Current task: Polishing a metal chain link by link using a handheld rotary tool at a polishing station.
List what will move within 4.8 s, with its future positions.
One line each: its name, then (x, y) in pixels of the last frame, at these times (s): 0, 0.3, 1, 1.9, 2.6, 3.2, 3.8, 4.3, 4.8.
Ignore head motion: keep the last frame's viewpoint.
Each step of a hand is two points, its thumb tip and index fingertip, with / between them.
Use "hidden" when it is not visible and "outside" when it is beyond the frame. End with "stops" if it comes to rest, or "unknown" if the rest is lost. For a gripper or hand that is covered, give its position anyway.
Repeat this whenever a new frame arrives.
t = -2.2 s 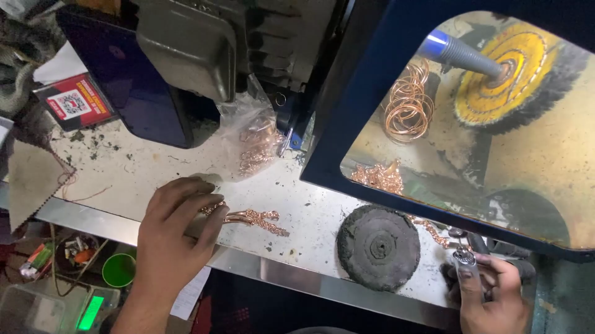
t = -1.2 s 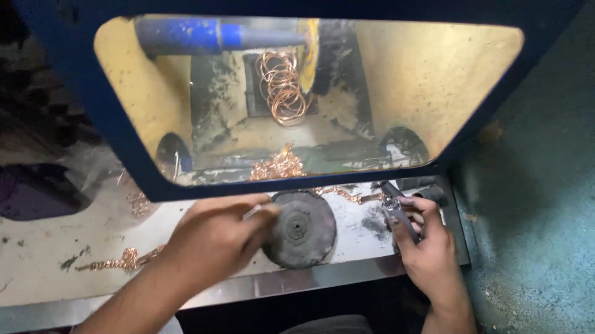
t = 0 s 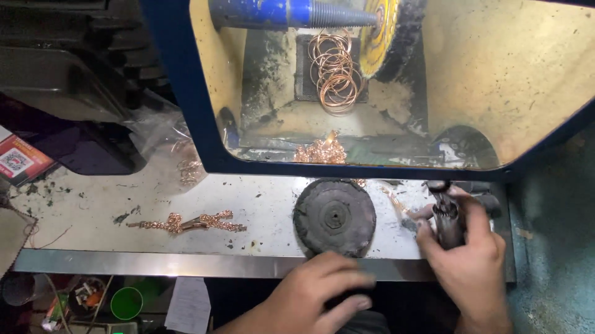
gray handheld rotary tool: (447, 223) (429, 250) (414, 239) (396, 229) (408, 239) (412, 247) (407, 226) (405, 223) (411, 209)
rose-gold chain bracelet with plate: (399, 207) (370, 228) (361, 238) (352, 227) (364, 242) (359, 251) (330, 220) (325, 213) (348, 220)
left hand: (368, 304)/(374, 280) (380, 270)/(380, 242) (364, 252)/(378, 248) (332, 241)/(338, 219) (365, 250)/(370, 231) (379, 254)/(368, 245) (332, 253)/(334, 227) (323, 248)/(328, 220) (348, 227)/(351, 218)
right hand: (425, 228)/(454, 195) (393, 249)/(422, 216) (385, 249)/(381, 211) (378, 232)/(389, 225) (384, 241)/(386, 241) (388, 249)/(387, 249) (390, 238)/(388, 208) (391, 229)/(405, 207) (398, 212)/(419, 196)

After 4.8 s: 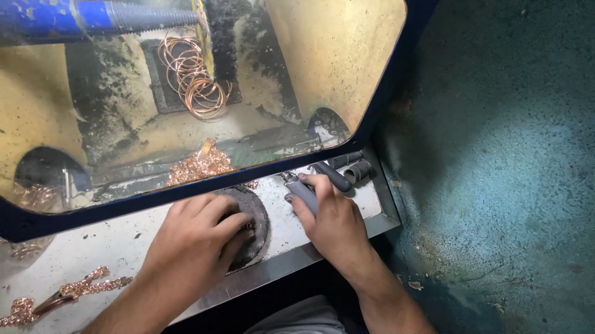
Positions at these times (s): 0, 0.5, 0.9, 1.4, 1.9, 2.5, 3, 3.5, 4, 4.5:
gray handheld rotary tool: (303, 194) (301, 193) (309, 212) (293, 232) (290, 232) (291, 231) (289, 232) (290, 231) (314, 207) (301, 223)
left hand: (247, 234)/(247, 223) (242, 196)/(254, 174) (236, 236)/(240, 216) (238, 229)/(238, 221) (236, 226)/(238, 218) (238, 228)/(237, 219) (238, 226)/(237, 219) (236, 230)/(238, 221) (232, 226)/(235, 210) (235, 229)/(236, 218)
right hand: (293, 201)/(306, 180) (291, 202)/(305, 184) (297, 221)/(304, 202) (282, 241)/(288, 219) (282, 239)/(285, 219) (282, 242)/(286, 218) (281, 241)/(284, 220) (282, 242)/(285, 220) (302, 214)/(312, 193) (288, 238)/(298, 215)

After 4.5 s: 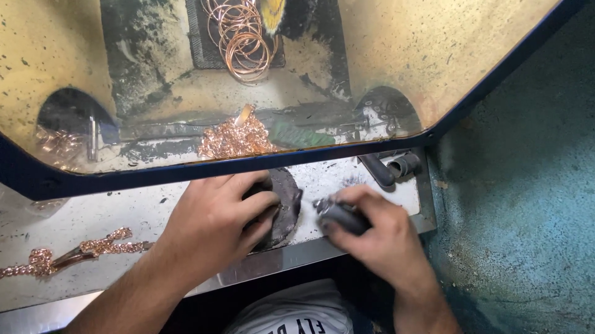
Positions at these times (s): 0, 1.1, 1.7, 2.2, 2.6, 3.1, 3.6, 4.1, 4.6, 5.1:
gray handheld rotary tool: (340, 216) (326, 223) (327, 223) (332, 225) (332, 224) (328, 225) (354, 213) (356, 210) (359, 214) (342, 174)
rose-gold chain bracelet with plate: hidden hidden hidden hidden hidden hidden (231, 207) (228, 218) (268, 232) (271, 214)
left hand: (268, 212)/(272, 201) (269, 209)/(269, 205) (270, 209)/(263, 206) (266, 210)/(258, 210) (266, 209)/(259, 208) (269, 210)/(263, 208) (217, 231)/(213, 197) (203, 236)/(212, 220) (271, 214)/(279, 194) (273, 250)/(276, 200)
right hand: (324, 231)/(338, 207) (312, 231)/(327, 215) (314, 233)/(325, 213) (320, 236)/(332, 217) (319, 234)/(332, 213) (313, 234)/(326, 214) (338, 217)/(351, 200) (349, 216)/(354, 197) (342, 220)/(356, 194) (334, 182)/(345, 164)

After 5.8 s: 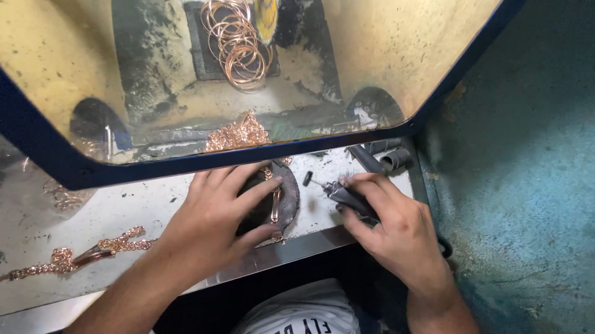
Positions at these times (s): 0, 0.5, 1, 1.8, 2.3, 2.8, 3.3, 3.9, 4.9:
gray handheld rotary tool: (350, 199) (325, 205) (316, 209) (317, 206) (317, 214) (319, 204) (316, 212) (312, 215) (345, 174)
left hand: (275, 233)/(279, 179) (279, 234)/(282, 185) (280, 234)/(278, 180) (279, 238)/(281, 180) (275, 240)/(281, 179) (276, 242)/(280, 180) (276, 240)/(282, 180) (275, 240)/(282, 181) (290, 245)/(273, 191)
right hand: (344, 208)/(346, 184) (311, 217)/(320, 193) (305, 220)/(314, 199) (309, 219)/(315, 197) (310, 229)/(315, 202) (308, 215)/(316, 192) (310, 226)/(319, 203) (308, 225)/(322, 212) (330, 179)/(348, 162)

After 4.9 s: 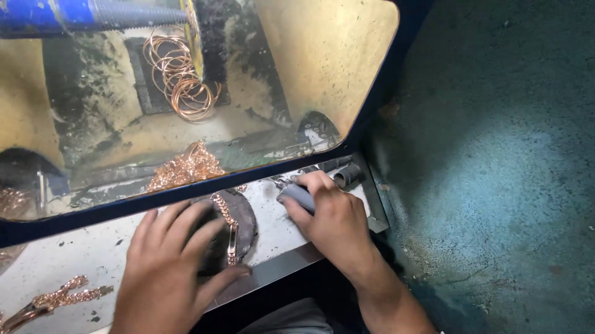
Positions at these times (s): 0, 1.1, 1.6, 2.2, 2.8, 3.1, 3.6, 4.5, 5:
gray handheld rotary tool: (298, 196) (317, 205) (315, 214) (280, 239) (276, 232) (275, 233) (269, 243) (281, 236) (283, 233)
rose-gold chain bracelet with plate: (232, 235) (242, 283) (233, 236) (237, 234) stops
left hand: (247, 275)/(225, 221) (198, 292)/(231, 273) (232, 257)/(240, 222) (240, 263)/(237, 211) (239, 267)/(237, 212) stops
right hand: (285, 202)/(300, 184) (305, 211)/(316, 195) (301, 221)/(316, 204) (266, 250)/(284, 231) (265, 243)/(283, 227) (268, 247)/(286, 231) (266, 256)/(276, 235) (265, 245)/(286, 230) (268, 245)/(282, 226)

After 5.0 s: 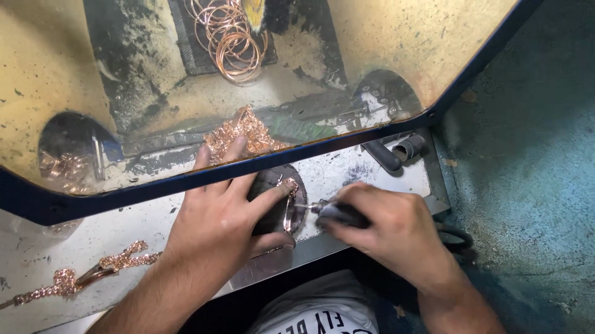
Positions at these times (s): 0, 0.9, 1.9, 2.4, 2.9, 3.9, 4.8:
gray handheld rotary tool: (338, 213) (334, 216) (336, 225) (336, 215) (337, 226) (362, 205) (362, 203)
rose-gold chain bracelet with plate: (289, 212) (290, 212) (291, 211) (291, 212) (291, 209) (288, 216) (266, 222)
left hand: (286, 247)/(288, 186) (285, 249)/(287, 184) (286, 246)/(289, 184) (287, 246)/(289, 185) (286, 246)/(289, 184) (287, 246)/(291, 197) (244, 251)/(247, 240)
right hand: (322, 225)/(338, 205) (318, 224)/(335, 206) (321, 235)/(341, 222) (319, 222)/(340, 203) (322, 238)/(338, 221) (344, 213)/(357, 195) (346, 209)/(360, 191)

